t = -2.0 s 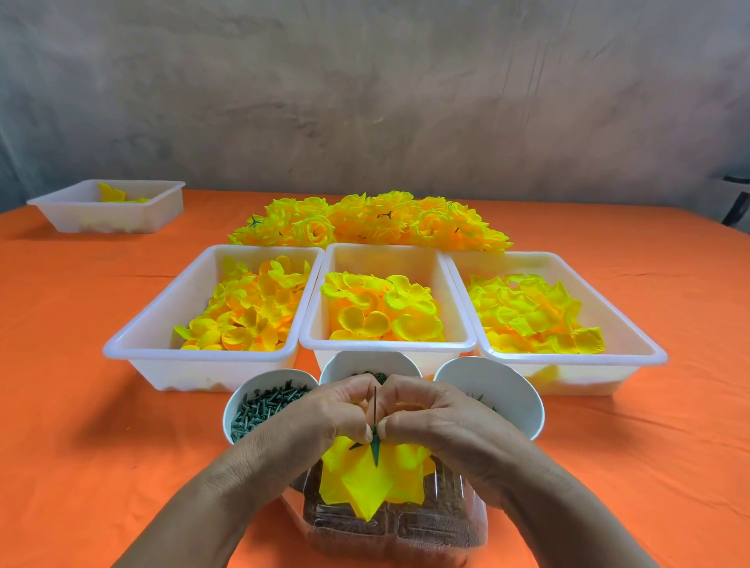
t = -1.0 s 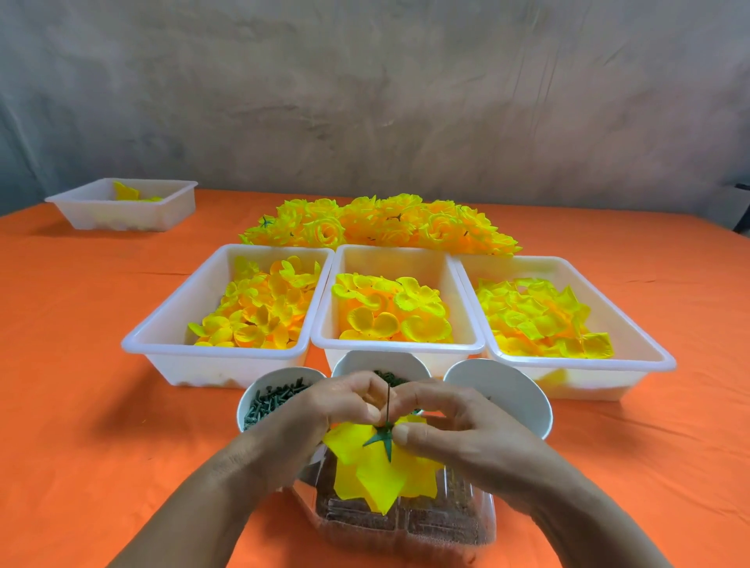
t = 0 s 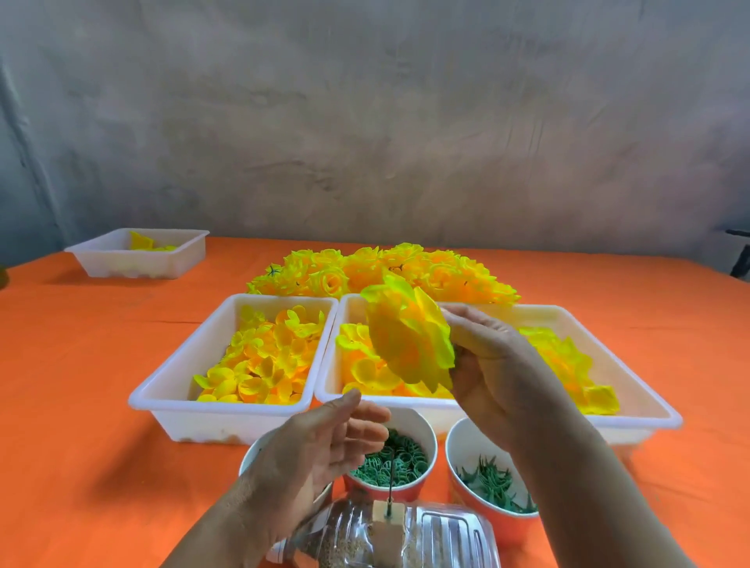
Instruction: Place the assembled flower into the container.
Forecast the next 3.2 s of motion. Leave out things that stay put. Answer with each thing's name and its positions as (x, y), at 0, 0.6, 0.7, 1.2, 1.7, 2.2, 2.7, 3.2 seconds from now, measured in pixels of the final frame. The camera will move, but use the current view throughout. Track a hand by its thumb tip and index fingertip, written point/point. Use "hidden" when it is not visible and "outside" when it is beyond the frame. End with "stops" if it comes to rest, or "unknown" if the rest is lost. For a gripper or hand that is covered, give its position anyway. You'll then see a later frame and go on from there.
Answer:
yellow artificial rose: (409, 333) (434, 369) (436, 367) (432, 358) (432, 357) (435, 367) (420, 359) (434, 357)
left hand: (371, 401)/(390, 419) (396, 375)/(405, 354) (395, 363)/(414, 354) (397, 362)/(409, 355) (404, 395)/(408, 373) (406, 393)/(402, 372) (379, 385)/(372, 384) (423, 403)/(412, 387)
right hand: (429, 319)/(415, 317) (413, 387)/(407, 361) (414, 392)/(410, 362) (414, 387)/(416, 371) (412, 386)/(420, 377) (419, 391)/(425, 363) (426, 377)/(434, 385) (411, 390)/(412, 376)

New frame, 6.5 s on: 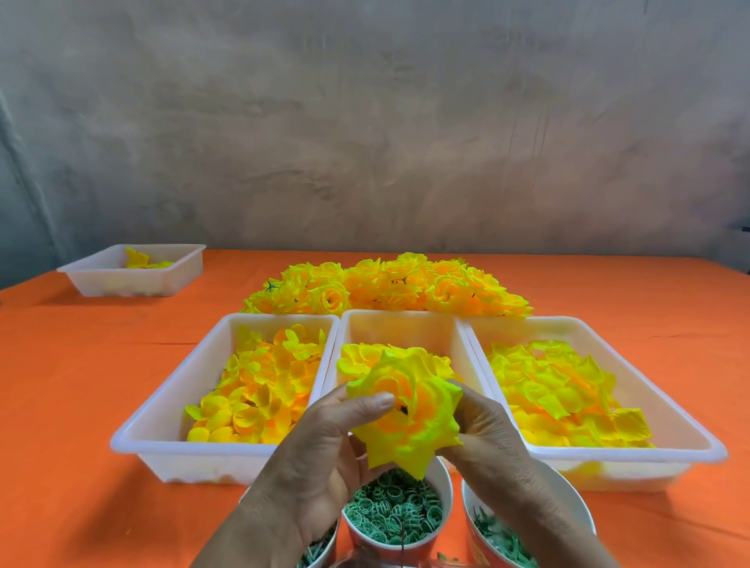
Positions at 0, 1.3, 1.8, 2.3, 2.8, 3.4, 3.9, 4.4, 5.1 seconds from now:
yellow artificial rose: (405, 411) hidden hidden (247, 305) stops

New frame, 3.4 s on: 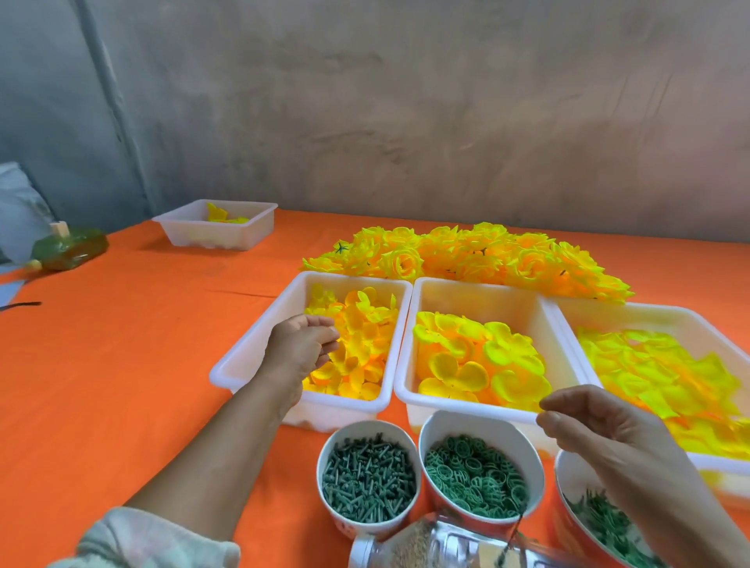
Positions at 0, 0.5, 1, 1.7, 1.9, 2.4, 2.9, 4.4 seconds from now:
small green plastic stem pin: hidden hidden hidden hidden hidden (394, 416) (496, 438) (534, 492)
left hand: (334, 332)/(335, 324) (359, 348)/(371, 342) (367, 369)/(368, 353) (355, 349)/(364, 341) stops
right hand: (538, 421)/(537, 415) (534, 420)/(534, 407) (502, 409)/(500, 410) (361, 431)/(363, 438) (353, 434)/(362, 436) (392, 396)/(397, 405) (498, 435)/(475, 416) (538, 506)/(518, 499)

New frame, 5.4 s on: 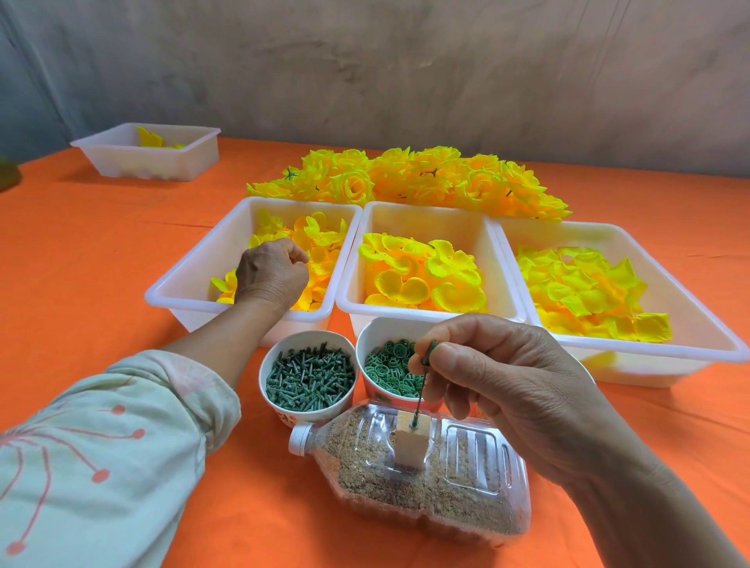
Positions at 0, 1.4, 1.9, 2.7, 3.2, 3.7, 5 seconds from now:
small green plastic stem pin: (430, 353) (428, 350) (440, 336) (444, 328) (457, 310) (451, 312) (431, 361)
left hand: (294, 264)/(307, 262) (294, 264)/(306, 262) (294, 264)/(305, 261) (294, 264)/(307, 261) (413, 257)/(410, 251) (454, 314)/(456, 303) (432, 380)/(423, 371)
right hand: (432, 362)/(416, 357) (432, 357)/(424, 361) (434, 326)/(427, 338) (438, 317)/(430, 324) (445, 307)/(448, 318) (436, 311)/(438, 322) (434, 351)/(436, 367)

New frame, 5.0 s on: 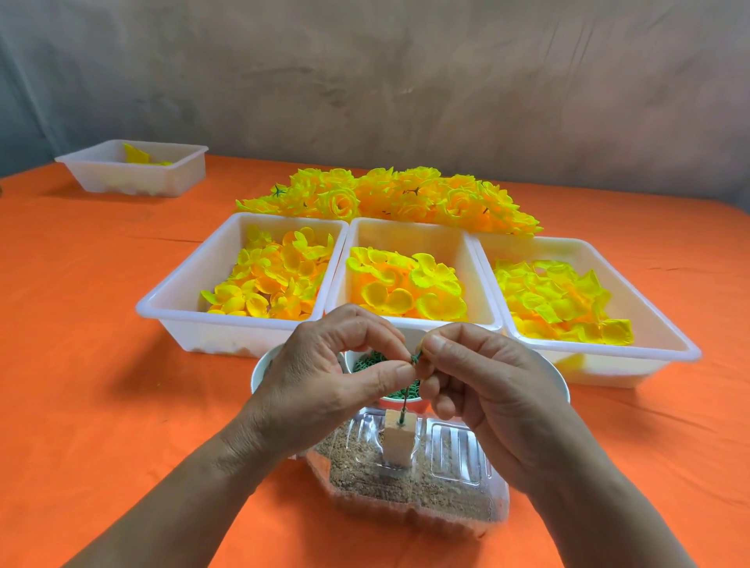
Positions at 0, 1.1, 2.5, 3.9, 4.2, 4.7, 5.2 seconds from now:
small green plastic stem pin: (416, 357) (404, 357) (403, 413) stops
yellow four-lobed petal piece: hidden hidden hidden (399, 324) (411, 347) (411, 361) (410, 362)
left hand: (417, 372)/(409, 366) (413, 386)/(399, 382) (300, 297)/(307, 285) (383, 296)/(358, 278) (397, 318)/(419, 322) (408, 354)/(417, 332) (407, 359)/(420, 329)
right hand: (418, 347)/(421, 362) (400, 375)/(406, 378) (486, 293)/(478, 294) (401, 319)/(403, 280) (412, 333)/(413, 295) (411, 345)/(415, 308) (411, 351)/(412, 309)

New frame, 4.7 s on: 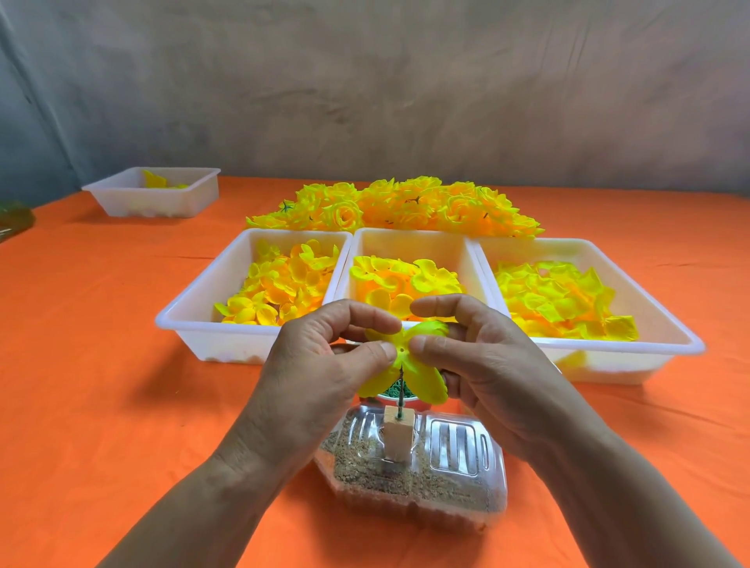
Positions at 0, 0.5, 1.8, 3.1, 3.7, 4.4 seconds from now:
yellow four-lobed petal piece: (402, 357) (401, 358) (402, 378) (403, 416) (402, 403) (403, 416)
left hand: (397, 350)/(405, 329) (396, 354)/(407, 325) (399, 376)/(408, 346) (396, 410)/(406, 397) (453, 423)/(445, 391) (442, 417)/(432, 411)
right hand: (403, 343)/(406, 308) (403, 348)/(403, 309) (404, 365)/(403, 332) (404, 394)/(410, 384) (451, 348)/(445, 352) (397, 357)/(389, 359)

